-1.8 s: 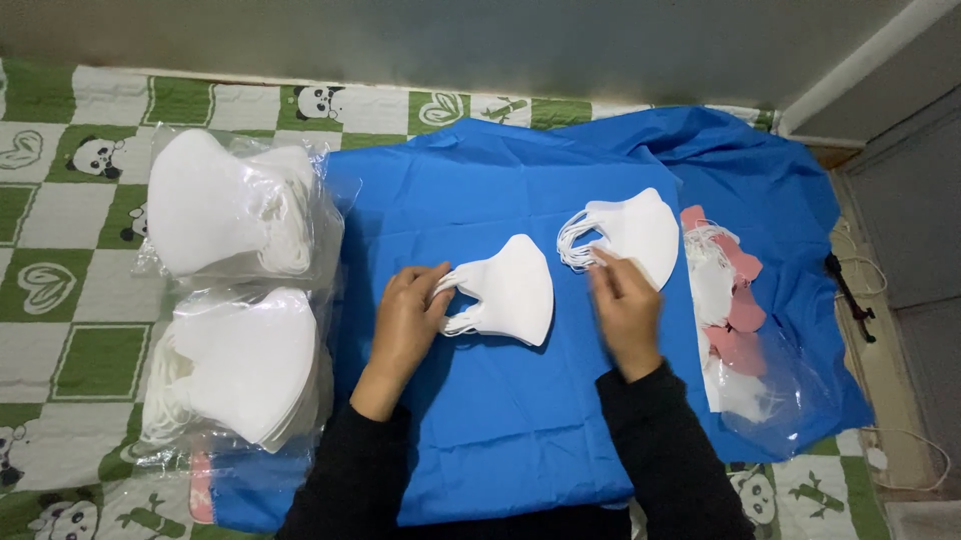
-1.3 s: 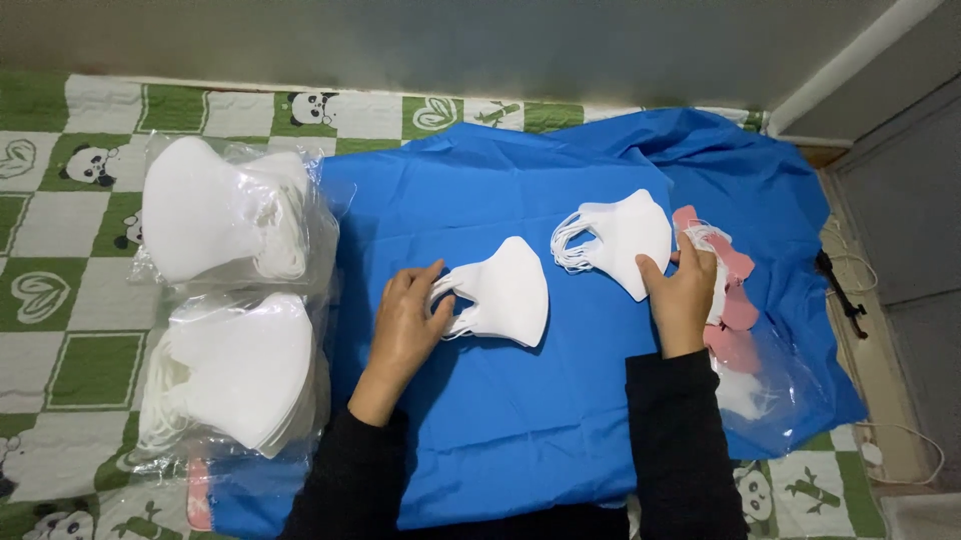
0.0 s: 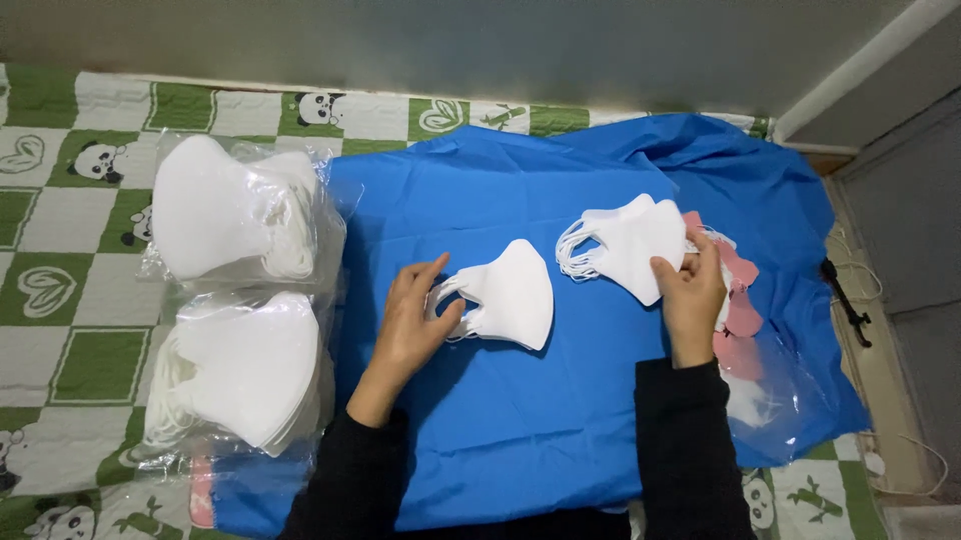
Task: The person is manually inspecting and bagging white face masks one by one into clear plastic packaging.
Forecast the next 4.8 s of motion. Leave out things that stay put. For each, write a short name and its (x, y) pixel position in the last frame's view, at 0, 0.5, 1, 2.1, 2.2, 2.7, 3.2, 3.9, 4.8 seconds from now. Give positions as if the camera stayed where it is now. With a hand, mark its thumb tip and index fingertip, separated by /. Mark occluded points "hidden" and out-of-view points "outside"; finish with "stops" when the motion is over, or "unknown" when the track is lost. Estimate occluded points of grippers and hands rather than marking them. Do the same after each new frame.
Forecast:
white face mask: (647, 245) (587, 298) (515, 288) (514, 291) (514, 291) (514, 291) (514, 291) (514, 291) hidden
white face mask: hidden (634, 240) (634, 240) (634, 240) (634, 240) (634, 240) (638, 245) (587, 293) (512, 296)
left hand: (460, 306)/(446, 258) (508, 353)/(475, 251) (454, 293)/(456, 272) (457, 305)/(450, 268) (459, 304)/(446, 265) (462, 302)/(445, 265) (461, 302)/(443, 264) (507, 351)/(468, 248) (475, 305)/(440, 262)
right hand: (659, 262)/(690, 233) (612, 310)/(655, 261) (545, 302)/(546, 270) (564, 285)/(568, 259) (610, 265)/(623, 243) (639, 265)/(685, 241) (642, 264)/(679, 238) (630, 287)/(637, 287) (546, 295)/(567, 256)

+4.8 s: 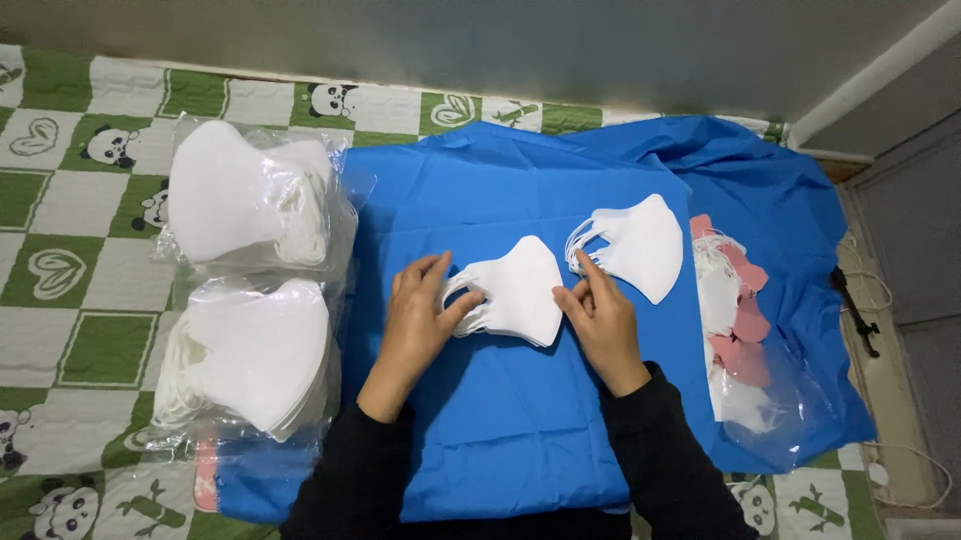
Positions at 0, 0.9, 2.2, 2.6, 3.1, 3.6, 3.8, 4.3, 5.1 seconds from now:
stack of white face masks: (520, 294) (506, 308) (520, 307) (522, 317) (526, 319) (527, 317) (524, 317) (525, 323) (521, 328)
left hand: (482, 300)/(449, 256) (486, 319)/(469, 300) (517, 333)/(503, 271) (515, 339)/(507, 279) (511, 333)/(511, 282) (502, 336)/(509, 280) (505, 337)/(514, 289) (515, 339)/(514, 304) (468, 364)/(468, 316)
right hand: (554, 292)/(576, 254) (522, 318)/(553, 262) (523, 331)/(549, 269) (507, 355)/(549, 277) (513, 351)/(553, 280) (508, 340)/(545, 275) (503, 347)/(530, 283) (504, 355)/(542, 287) (542, 314)/(545, 276)

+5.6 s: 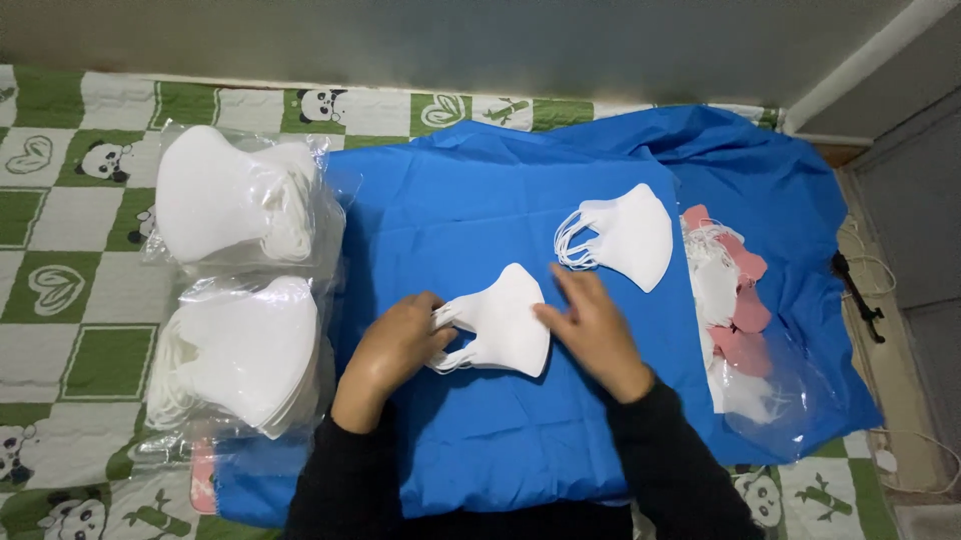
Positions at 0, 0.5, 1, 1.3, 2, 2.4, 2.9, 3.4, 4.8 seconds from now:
clear plastic bag: hidden hidden hidden (667, 529) (638, 402) (542, 307) (467, 215) (428, 200) (438, 212)
left hand: (447, 339)/(441, 312) (455, 329)/(440, 300) (470, 311)/(442, 277) (474, 303)/(444, 274) (474, 328)/(496, 267) (454, 283)/(468, 251) (431, 265)/(433, 258) (442, 271)/(456, 250) (439, 259)/(430, 233)
right hand: (537, 308)/(556, 265) (725, 453)/(770, 440) (672, 499)/(694, 467) (684, 519)/(686, 492) (736, 282)/(739, 246) (597, 219)/(590, 190) (634, 190)/(663, 145) (535, 298)/(559, 252) (519, 327)/(536, 294)

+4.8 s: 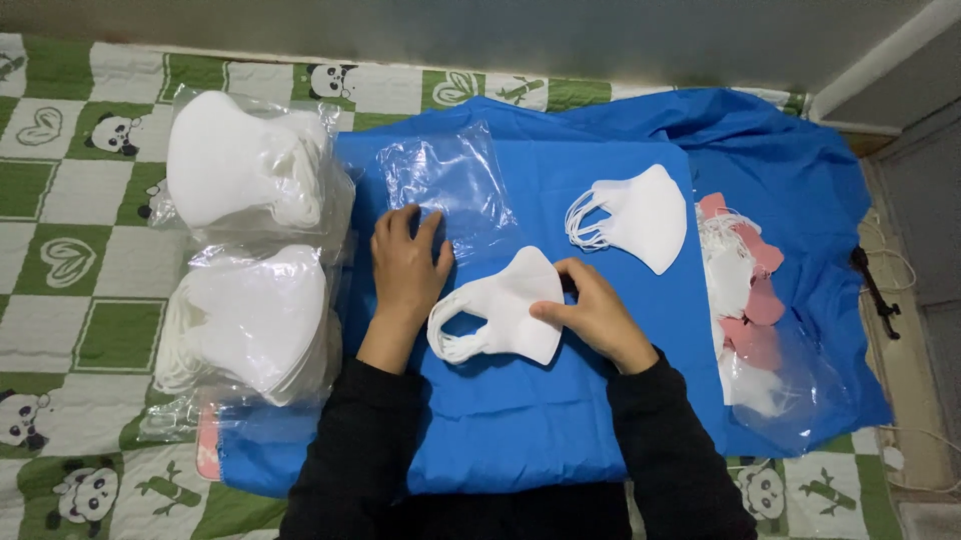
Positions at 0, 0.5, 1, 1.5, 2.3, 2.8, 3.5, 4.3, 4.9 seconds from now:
stack of white face masks: (512, 307) (474, 301) (489, 290) (487, 294) (487, 280) (490, 258) (494, 233) (489, 212) (491, 211)
left hand: (447, 243)/(438, 216) (449, 255)/(451, 240) (437, 246)/(453, 227) (450, 241)/(459, 229) (439, 255)/(457, 238) (438, 250)/(455, 242) (456, 248)/(450, 230) (435, 256)/(460, 236) (485, 279)/(494, 237)
right hand: (526, 313)/(544, 280) (493, 292)/(489, 261) (502, 277)/(505, 255) (489, 280)/(493, 238) (492, 340)/(484, 250) (506, 295)/(483, 259) (500, 270)/(463, 230) (476, 252)/(465, 206) (498, 259)/(491, 219)

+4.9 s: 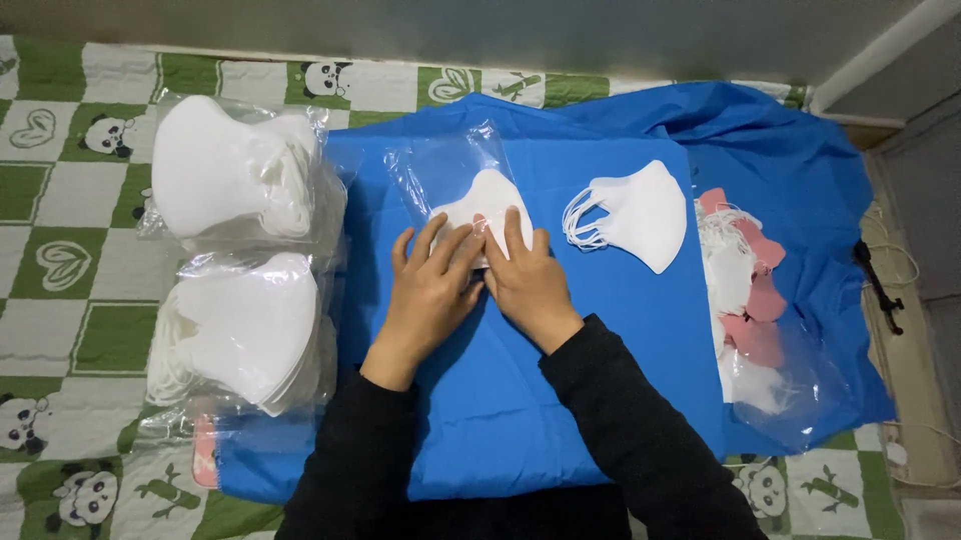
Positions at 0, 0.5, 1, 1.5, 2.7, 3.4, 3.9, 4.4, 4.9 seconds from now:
clear plastic bag: (456, 189) (459, 188) (458, 188) (457, 192) (471, 227) (478, 226) stops
left hand: (478, 282)/(486, 239) (455, 259)/(474, 236) (471, 273)/(469, 235) (469, 251)/(469, 236) (471, 242)/(473, 246) (458, 272)/(447, 279) (453, 288)/(452, 243) (459, 267)/(448, 242) (460, 280)/(456, 271)
right hand: (493, 261)/(485, 221) (484, 272)/(490, 218) (499, 257)/(498, 218) (482, 268)/(492, 241) (472, 327)/(467, 311) (477, 325)/(466, 305) (480, 324)/(464, 303) (481, 325)/(465, 306) (512, 304)/(488, 288)

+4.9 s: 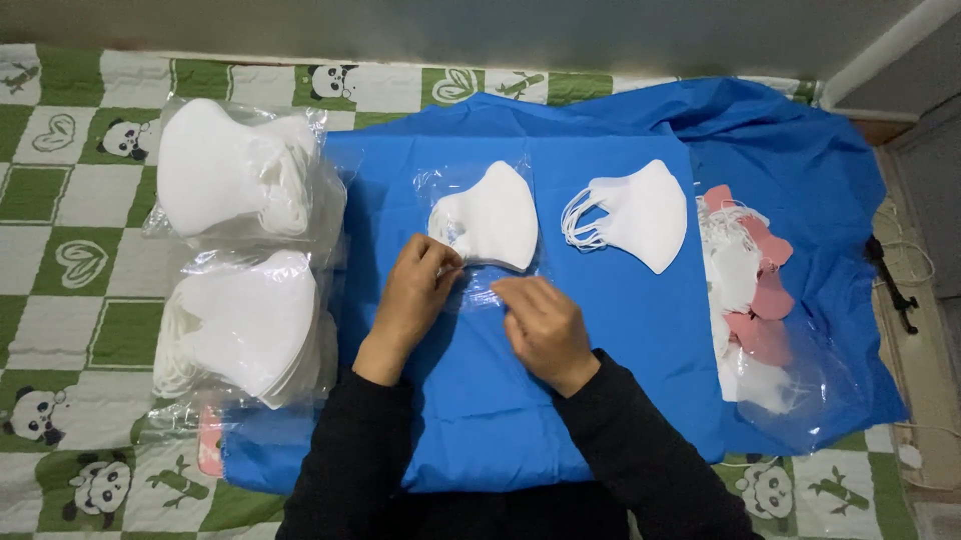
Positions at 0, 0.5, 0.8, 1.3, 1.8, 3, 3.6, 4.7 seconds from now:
left hand: (461, 275)/(457, 266) (451, 274)/(440, 261) (449, 275)/(439, 272) (447, 280)/(428, 237) (437, 284)/(430, 240) (450, 269)/(465, 222) (469, 268)/(484, 262) (464, 328)/(469, 281)
right hand: (512, 299)/(488, 282) (515, 251)/(502, 237) (515, 249)/(509, 235) (462, 275)/(470, 216) (457, 247)/(455, 192) (515, 257)/(495, 232) (510, 260)/(517, 229) (571, 298)/(537, 268)

